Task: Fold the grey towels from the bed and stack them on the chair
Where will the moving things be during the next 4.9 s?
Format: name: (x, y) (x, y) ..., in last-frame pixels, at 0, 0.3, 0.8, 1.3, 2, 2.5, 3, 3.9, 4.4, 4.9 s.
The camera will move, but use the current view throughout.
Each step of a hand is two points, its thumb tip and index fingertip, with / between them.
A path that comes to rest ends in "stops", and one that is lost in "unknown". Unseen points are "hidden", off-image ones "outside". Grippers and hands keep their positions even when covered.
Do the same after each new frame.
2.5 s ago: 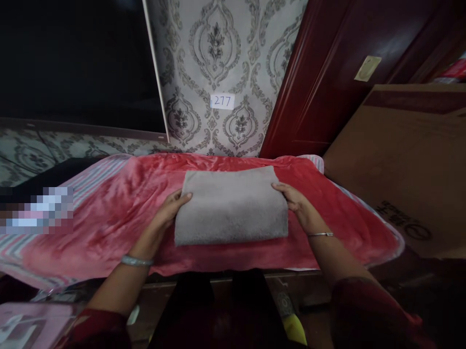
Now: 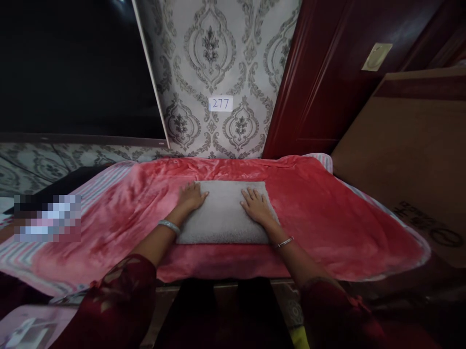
left hand: (209, 192)/(202, 185) (246, 209)/(243, 196) (227, 216)/(222, 201) (217, 214)/(214, 205) (231, 224)/(227, 209) (208, 206)/(210, 198) (238, 194)/(236, 186) (202, 191)/(198, 184) (257, 224)/(252, 208) (224, 222)/(217, 206)
right hand: (243, 202)/(242, 190) (251, 198)/(247, 187) (251, 202)/(248, 192) (261, 197)/(257, 186) (262, 207)/(259, 201) (260, 189)/(256, 181) (244, 193)/(244, 185) (245, 192)/(244, 185) (257, 208)/(251, 198) (256, 210)/(251, 201)

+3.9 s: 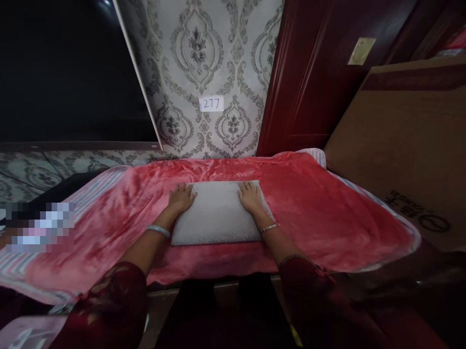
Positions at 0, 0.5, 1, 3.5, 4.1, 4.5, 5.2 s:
left hand: (196, 192)/(193, 185) (252, 221)/(247, 206) (219, 222)/(212, 206) (187, 203)/(180, 195) (190, 195)/(186, 184) (231, 192)/(233, 182) (239, 192)/(233, 184)
right hand: (239, 191)/(239, 184) (252, 206)/(246, 196) (251, 208)/(246, 199) (258, 197)/(259, 200) (268, 178)/(266, 172) (266, 179)/(260, 172) (263, 180)/(258, 176)

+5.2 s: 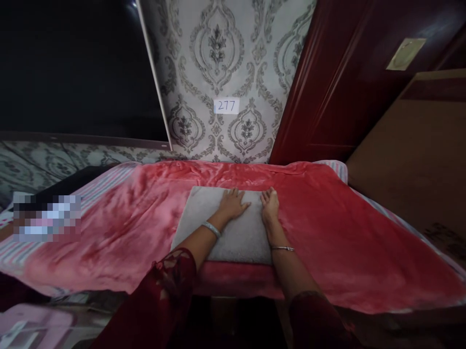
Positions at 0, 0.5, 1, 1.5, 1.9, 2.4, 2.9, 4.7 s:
left hand: (248, 202)/(242, 192) (203, 194)/(198, 188) (253, 251)/(248, 226) (197, 235)/(193, 220) (189, 226)/(180, 212) (178, 237)/(175, 224) (198, 251)/(194, 248) (204, 252)/(208, 238)
right hand: (276, 191)/(269, 186) (275, 190)/(268, 185) (275, 190)/(268, 185) (274, 191)/(267, 186) (272, 190)/(265, 186) (254, 194)/(254, 189) (231, 260)/(226, 234) (221, 198)/(229, 196)

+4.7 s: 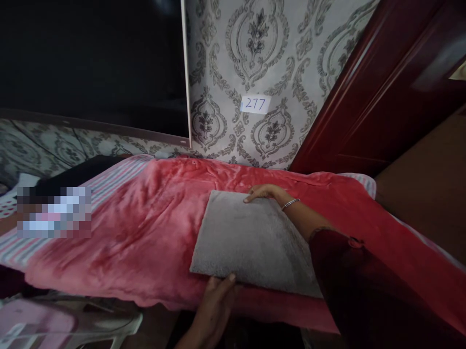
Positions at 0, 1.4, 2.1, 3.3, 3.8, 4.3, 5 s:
folded grey towel: (251, 240) (267, 250) (266, 251) (264, 247) (267, 247) (275, 234) (275, 243)
left hand: (232, 272)/(230, 251) (234, 214)/(229, 209) (238, 232)/(231, 205) (237, 227)/(225, 206) (239, 226)/(230, 200) unknown

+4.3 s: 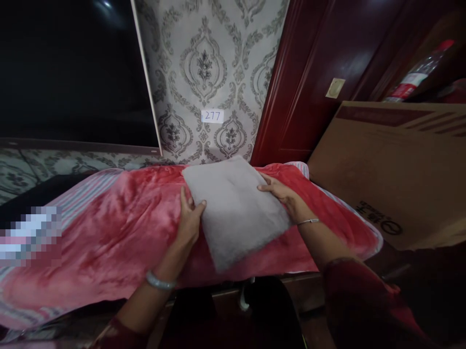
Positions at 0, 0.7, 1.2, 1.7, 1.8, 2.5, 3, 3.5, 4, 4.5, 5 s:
folded grey towel: (234, 209) (234, 214) (228, 218) (228, 218) stops
right hand: (258, 190)/(250, 175) (250, 187)/(240, 178) (255, 193)/(254, 187) (261, 211)/(263, 209) (258, 211)/(260, 203) (264, 210)/(265, 201) (224, 210)/(225, 197) (234, 209)/(237, 198) (234, 218)/(233, 205) (253, 208)/(250, 198) unknown

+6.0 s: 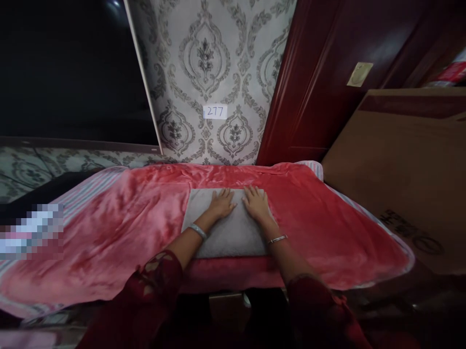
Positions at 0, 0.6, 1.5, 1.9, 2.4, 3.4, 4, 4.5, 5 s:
left hand: (235, 204)/(233, 193) (202, 196)/(199, 190) (227, 240)/(221, 219) (195, 238)/(195, 222) (202, 235)/(200, 221) (217, 252)/(214, 229) (191, 245)/(194, 228) (232, 221)/(232, 206) (226, 219)/(224, 204)
right hand: (244, 198)/(245, 188) (243, 202)/(244, 194) (247, 220)/(247, 209) (247, 220)/(247, 209) (271, 227)/(265, 217) (272, 226)/(266, 217) (271, 226)/(266, 217) (247, 211)/(247, 199) (247, 212)/(247, 201)

